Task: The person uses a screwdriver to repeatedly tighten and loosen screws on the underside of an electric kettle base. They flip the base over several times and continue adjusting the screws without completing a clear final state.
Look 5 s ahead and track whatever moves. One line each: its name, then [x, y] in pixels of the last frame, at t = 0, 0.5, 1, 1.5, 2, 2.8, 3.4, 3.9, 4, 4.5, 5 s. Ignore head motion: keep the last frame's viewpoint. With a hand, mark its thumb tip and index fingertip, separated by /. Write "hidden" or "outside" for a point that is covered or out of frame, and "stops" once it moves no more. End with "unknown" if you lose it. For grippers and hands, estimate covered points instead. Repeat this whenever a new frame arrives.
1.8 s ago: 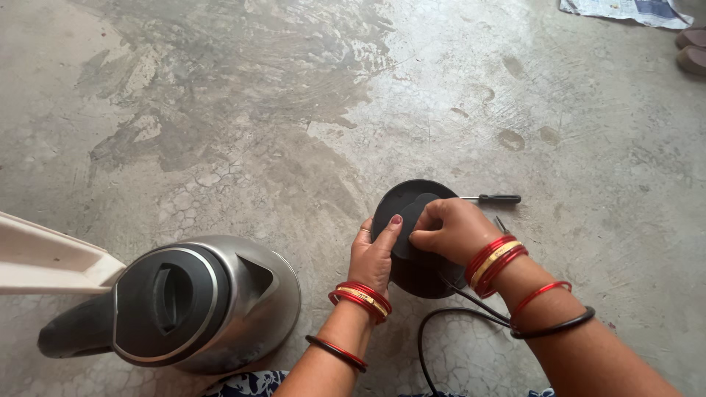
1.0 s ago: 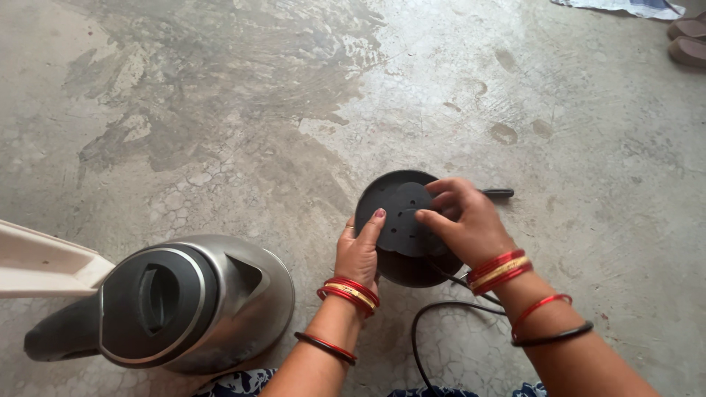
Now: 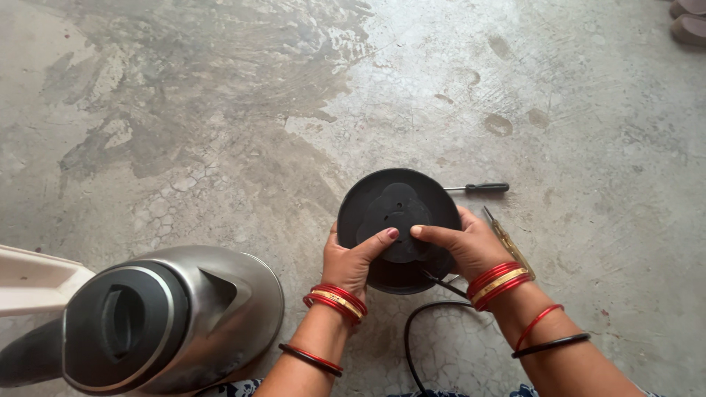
black round kettle base with cord: [398, 229] [392, 235] [387, 238] stops
yellow translucent screwdriver: [509, 243] [509, 243] [509, 243] [509, 243] [502, 228] [411, 213] [368, 220] [365, 221] [362, 223] [351, 225] [340, 228]
left hand: [394, 232]/[365, 208] [387, 235]/[360, 215] [383, 236]/[357, 216] [380, 237]/[354, 220] stops
right hand: [419, 228]/[422, 207] [413, 233]/[415, 217] [410, 234]/[414, 218] [406, 231]/[427, 217] [489, 246]/[514, 226] [429, 218]/[423, 208] [405, 214]/[405, 213] [407, 218]/[409, 196] [407, 211]/[411, 200] [384, 216]/[415, 213] [393, 215]/[423, 203]

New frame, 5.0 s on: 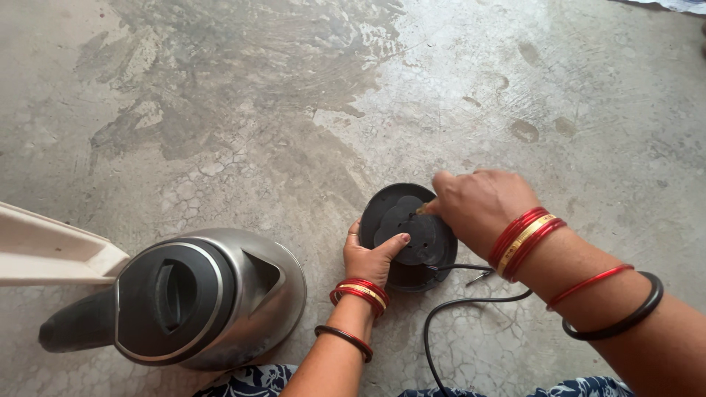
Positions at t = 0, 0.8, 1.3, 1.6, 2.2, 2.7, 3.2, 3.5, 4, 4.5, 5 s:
yellow translucent screwdriver: [425, 208] [427, 209] [427, 210] [426, 210] [424, 210] [431, 217] [428, 214] [440, 217] [430, 216] [439, 222] [433, 218]
right hand: [427, 211]/[457, 202] [432, 205]/[464, 207] [432, 216]/[450, 199] [435, 204]/[465, 202] [424, 213]/[455, 199] [446, 224]/[448, 208] [432, 211]/[463, 211] [446, 229]/[464, 204] [428, 220]/[453, 209] [462, 225]/[452, 209] [439, 220]/[462, 213]

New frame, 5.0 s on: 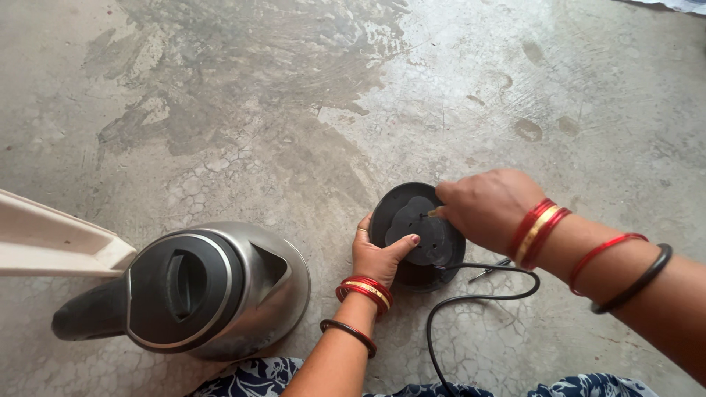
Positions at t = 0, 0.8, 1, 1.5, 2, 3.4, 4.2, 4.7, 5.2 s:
black round kettle base with cord: [417, 236] [419, 235] [420, 237] [418, 236] [420, 236] [419, 235] [417, 232] [404, 225] [402, 194]
yellow translucent screwdriver: [438, 212] [436, 210] [444, 210] [442, 209] [440, 209] [440, 207] [438, 206] [475, 199] [489, 211]
left hand: [416, 236]/[387, 209] [418, 237]/[389, 207] [418, 237]/[389, 208] [416, 235]/[387, 208] [418, 236]/[389, 207] [419, 235]/[390, 208] [416, 233]/[387, 207] [403, 226]/[373, 206] [395, 197]/[362, 181]
right hand: [444, 215]/[466, 209] [438, 216]/[460, 211] [443, 195]/[450, 199] [455, 215]/[459, 212] [440, 205]/[457, 205] [439, 201]/[451, 205] [440, 204]/[450, 205] [483, 224]/[464, 214] [473, 244]/[472, 238]

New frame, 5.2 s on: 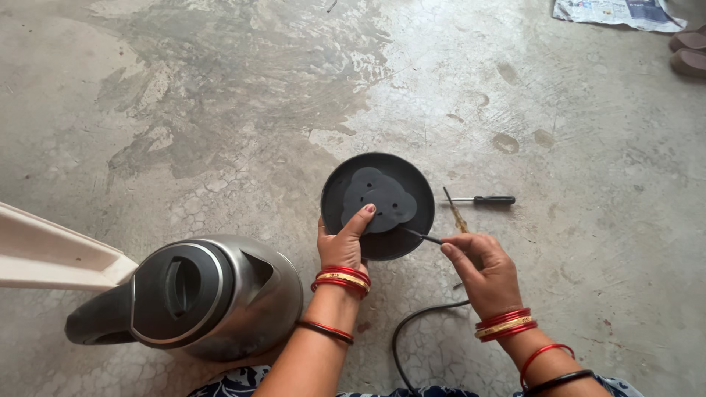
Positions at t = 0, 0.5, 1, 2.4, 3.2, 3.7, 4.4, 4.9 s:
yellow translucent screwdriver: [459, 218] [455, 219] [489, 191] [417, 190] [415, 199] [416, 208] [416, 208] [414, 213]
right hand: [445, 249]/[446, 244] [447, 236]/[440, 232] [487, 192]/[472, 189] [414, 195]/[411, 168] [413, 199]/[423, 183] [422, 213]/[463, 218] [423, 205]/[461, 225] [421, 211]/[456, 219]

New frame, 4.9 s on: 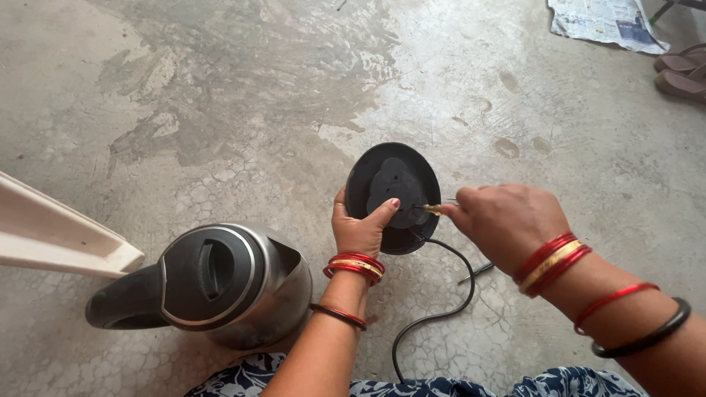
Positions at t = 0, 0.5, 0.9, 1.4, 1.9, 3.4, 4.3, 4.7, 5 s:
yellow translucent screwdriver: [437, 210] [448, 209] [449, 206] [440, 208] [446, 204] [450, 211] [451, 205] [446, 212] [443, 202]
right hand: [445, 207]/[477, 218] [458, 210]/[473, 207] [453, 190]/[474, 209] [445, 218]/[464, 206] [454, 202]/[474, 203] [453, 194]/[462, 218] [452, 187]/[471, 193] [441, 221]/[456, 208] [438, 178]/[467, 198]

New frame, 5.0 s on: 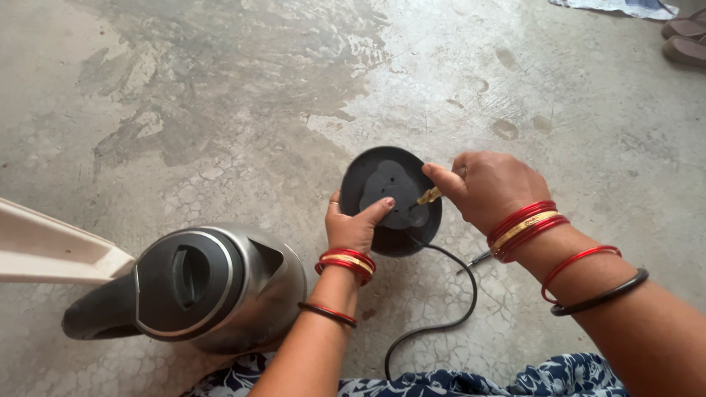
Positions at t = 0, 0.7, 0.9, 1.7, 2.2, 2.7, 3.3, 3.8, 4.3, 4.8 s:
black round kettle base with cord: [392, 201] [399, 210] [408, 227] [429, 239] [412, 217] stops
yellow translucent screwdriver: [434, 193] [503, 189] [489, 185] [472, 182] [477, 197] [454, 197] [446, 199] [442, 201] [435, 202] [431, 197]
left hand: [390, 199]/[363, 180] [394, 213]/[366, 191] [402, 231]/[371, 209] [366, 222]/[395, 213] [386, 220]/[373, 201] [400, 234]/[377, 198] [400, 232]/[379, 200] [401, 232]/[378, 199] [406, 231]/[377, 200] [408, 231]/[381, 198]
right hand: [427, 168]/[459, 187] [490, 218]/[484, 207] [441, 261]/[472, 209] [398, 275]/[456, 201] [477, 210]/[470, 191] [464, 200]/[468, 170] [447, 207]/[454, 180] [444, 210]/[451, 180] [447, 201]/[432, 158] [443, 183]/[436, 146]

